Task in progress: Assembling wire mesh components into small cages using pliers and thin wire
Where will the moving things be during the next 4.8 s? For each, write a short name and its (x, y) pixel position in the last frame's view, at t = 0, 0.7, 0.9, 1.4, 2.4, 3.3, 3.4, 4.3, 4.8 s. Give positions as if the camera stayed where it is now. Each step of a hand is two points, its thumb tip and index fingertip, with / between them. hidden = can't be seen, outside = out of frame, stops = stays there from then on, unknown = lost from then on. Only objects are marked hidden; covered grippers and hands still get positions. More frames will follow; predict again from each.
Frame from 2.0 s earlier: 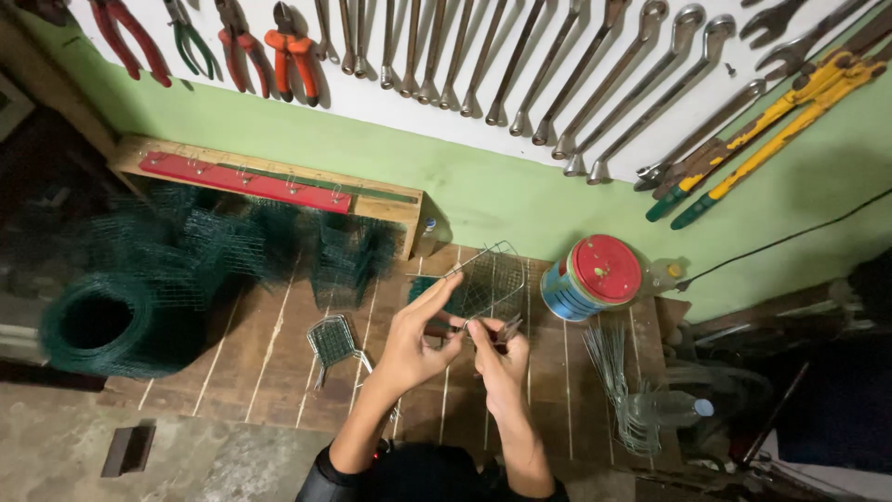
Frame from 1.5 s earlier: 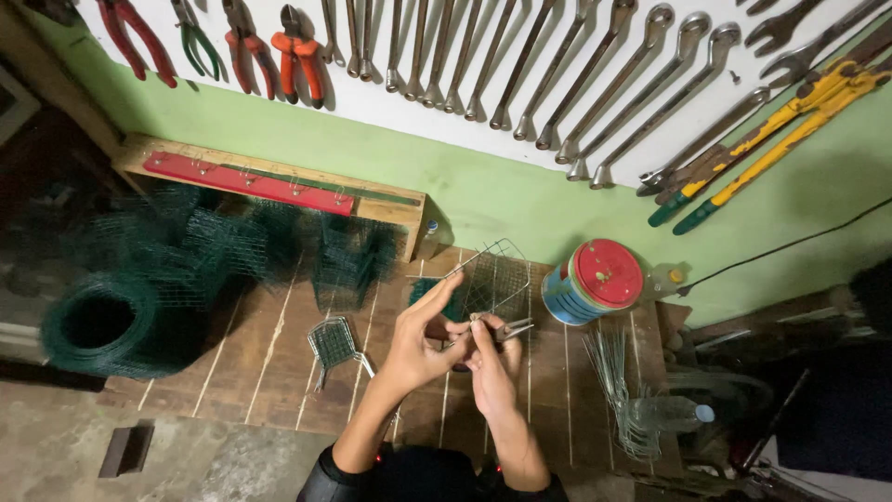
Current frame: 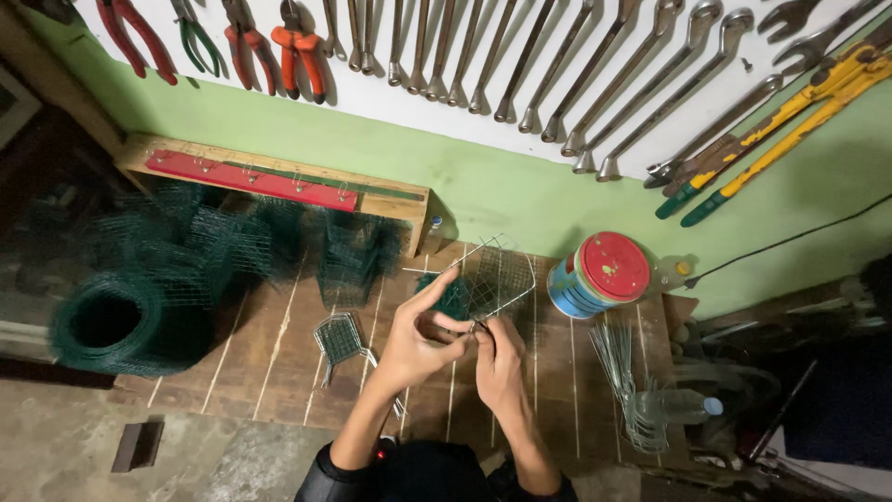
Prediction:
bent wire frame with mesh panel: (492, 280) (493, 300) (493, 305) (493, 296) (482, 288) (494, 293) (495, 292) (490, 287) (464, 296)
red-handled long-nose pliers: (482, 332) (485, 348) (487, 349) (489, 344) (477, 331) (488, 343) (487, 341) (522, 333) (494, 345)
left hand: (462, 342)/(452, 268) (453, 364)/(463, 285) (452, 367)/(465, 291) (453, 360)/(460, 285) (466, 334)/(462, 293) (468, 354)/(458, 288) (467, 355)/(458, 287) (466, 343)/(453, 278) (462, 331)/(438, 270)
right hand: (484, 328)/(481, 325) (470, 343)/(474, 324) (468, 350)/(476, 328) (470, 341)/(480, 325) (479, 329)/(471, 326) (483, 336)/(485, 319) (481, 337)/(483, 319) (501, 321)/(495, 316) (481, 329)/(477, 313)

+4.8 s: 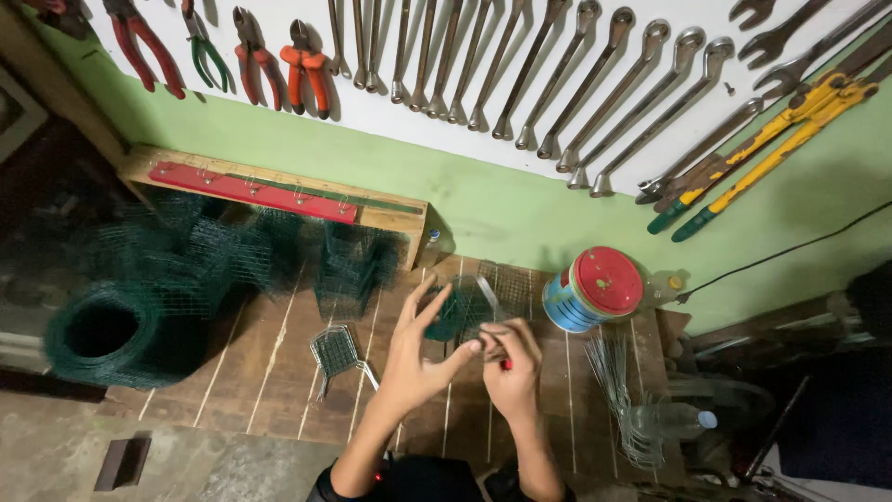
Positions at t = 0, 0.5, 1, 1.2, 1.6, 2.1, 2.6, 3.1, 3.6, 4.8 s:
bent wire frame with mesh panel: (471, 310) (427, 318) (384, 269) (388, 267) (374, 276) (420, 293) (484, 307) (507, 303) stops
red-handled long-nose pliers: (502, 358) (478, 358) (484, 318) (478, 308) (494, 315) (500, 351) (508, 359) (526, 376) stops
left hand: (471, 344)/(448, 284) (420, 313)/(415, 281) (370, 290)/(364, 268) (373, 292)/(369, 270) (357, 299)/(349, 279) (428, 329)/(394, 279) (483, 345)/(476, 297) (497, 335)/(491, 305) (496, 333)/(493, 304) (506, 343)/(500, 315)
right hand: (488, 342)/(485, 326) (460, 345)/(468, 320) (486, 326)/(480, 299) (486, 316)/(472, 297) (487, 329)/(491, 306) (506, 359)/(501, 347) (520, 333)/(510, 299) (541, 323)/(538, 299) (541, 326)/(539, 303) (542, 335)/(539, 314)

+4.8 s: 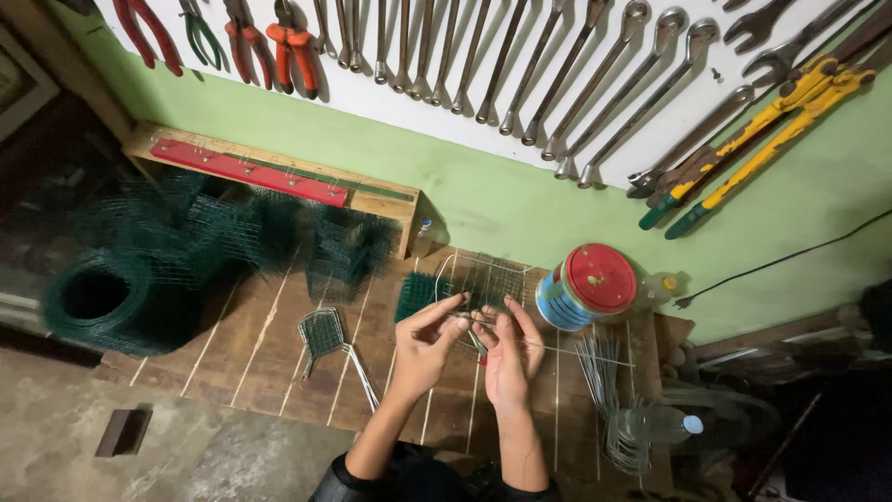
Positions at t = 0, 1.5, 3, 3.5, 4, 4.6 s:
bent wire frame with mesh panel: (470, 290) (462, 287) (441, 273) (420, 262) stops
left hand: (464, 324)/(461, 296) (450, 319)/(452, 289) (447, 318)/(443, 281) (422, 294)/(416, 269) (419, 294)/(414, 266) (415, 294)/(408, 275)
right hand: (505, 319)/(506, 298) (495, 322)/(502, 298) (478, 309)/(483, 287) (448, 300)/(456, 278) (446, 296)/(454, 274) (438, 299)/(445, 280)

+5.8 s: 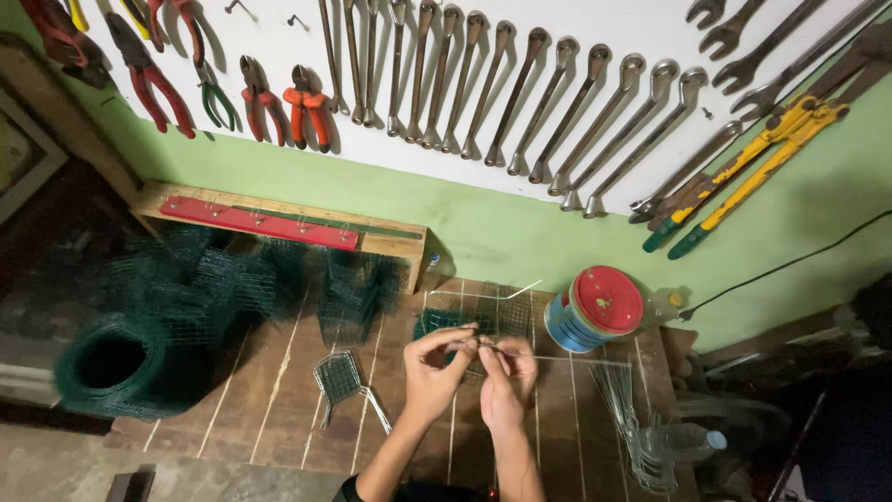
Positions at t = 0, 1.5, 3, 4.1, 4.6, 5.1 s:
bent wire frame with mesh panel: (471, 319) (474, 343) (471, 323) (464, 325) (471, 318) (476, 318)
left hand: (472, 345)/(472, 333) (454, 344)/(451, 317) (457, 347)/(432, 346) (454, 351)/(436, 332) (455, 346)/(432, 320) (461, 344)/(440, 321)
right hand: (485, 353)/(501, 345) (513, 329)/(516, 316) (478, 347)/(510, 338) (479, 334)/(479, 319) (476, 341)/(481, 327) (481, 336)/(486, 323)

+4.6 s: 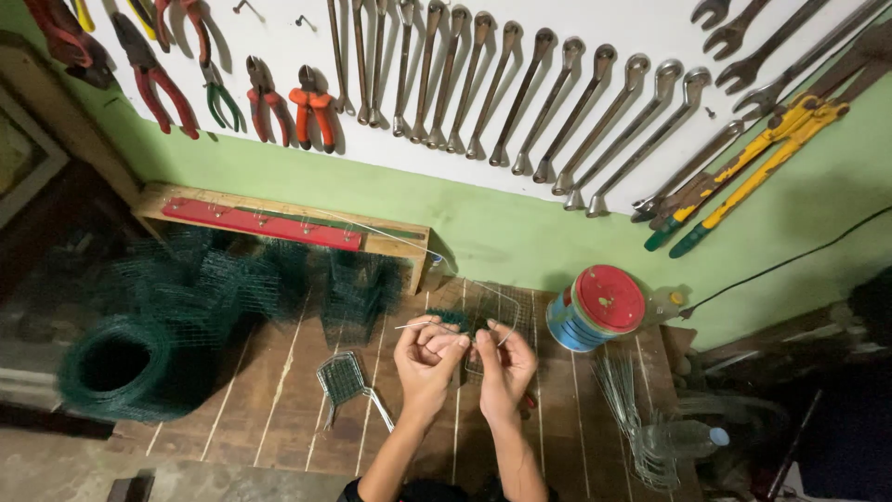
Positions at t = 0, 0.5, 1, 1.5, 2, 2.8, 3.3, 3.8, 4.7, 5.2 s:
bent wire frame with mesh panel: (478, 315) (482, 315) (496, 317) (509, 322) (531, 321) (533, 332) (539, 331) (532, 339) (524, 339) (521, 337)
left hand: (462, 343)/(439, 317) (468, 341)/(447, 318) (466, 347)/(465, 329) (480, 333)/(477, 325) (503, 352)/(491, 319) (501, 352)/(499, 347) (518, 357)/(497, 337) (513, 360)/(497, 345) (496, 358)/(488, 350) (492, 357)/(484, 343)
right hand: (482, 337)/(487, 324) (488, 333)/(492, 320) (505, 336)/(509, 322) (511, 340)/(517, 328) (543, 339)/(545, 327) (544, 350)/(547, 337) (547, 351)/(549, 339) (533, 364)/(544, 341) (539, 365)/(540, 340) (534, 363)/(536, 342)

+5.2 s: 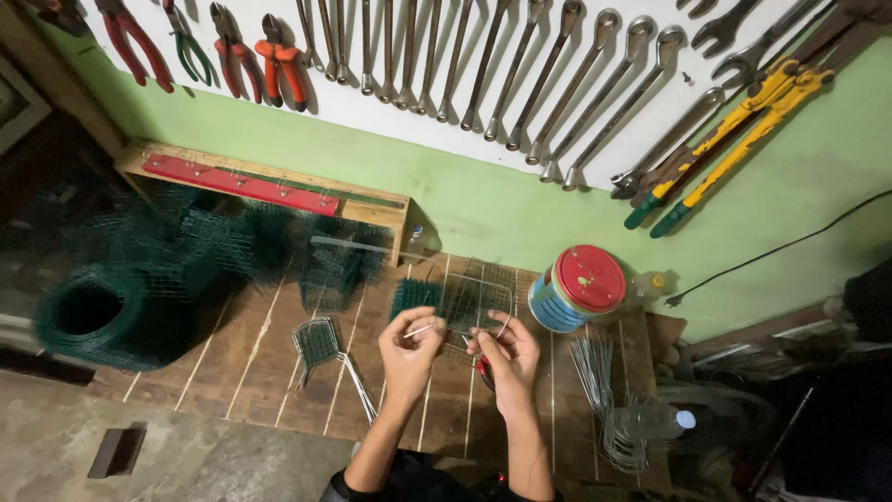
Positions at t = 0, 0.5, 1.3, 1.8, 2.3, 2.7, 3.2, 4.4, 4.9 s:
bent wire frame with mesh panel: (472, 308) (472, 307) (460, 326) (451, 333) (389, 349) (336, 341) (318, 341) (270, 345) (270, 345)
left hand: (440, 326)/(434, 312) (440, 321)/(435, 305) (439, 319)/(428, 291) (429, 328)/(425, 293) (366, 328)/(370, 309) (313, 346)/(312, 338) (308, 370)/(304, 350) (363, 377)/(363, 357) (469, 399)/(464, 377)
right hand: (483, 334)/(489, 314) (488, 330)/(496, 310) (470, 352)/(473, 321) (470, 339)/(468, 313) (444, 325)/(421, 322) (372, 340)/(358, 344) (353, 360)/(349, 356) (422, 384)/(432, 370) (519, 399)/(529, 389)

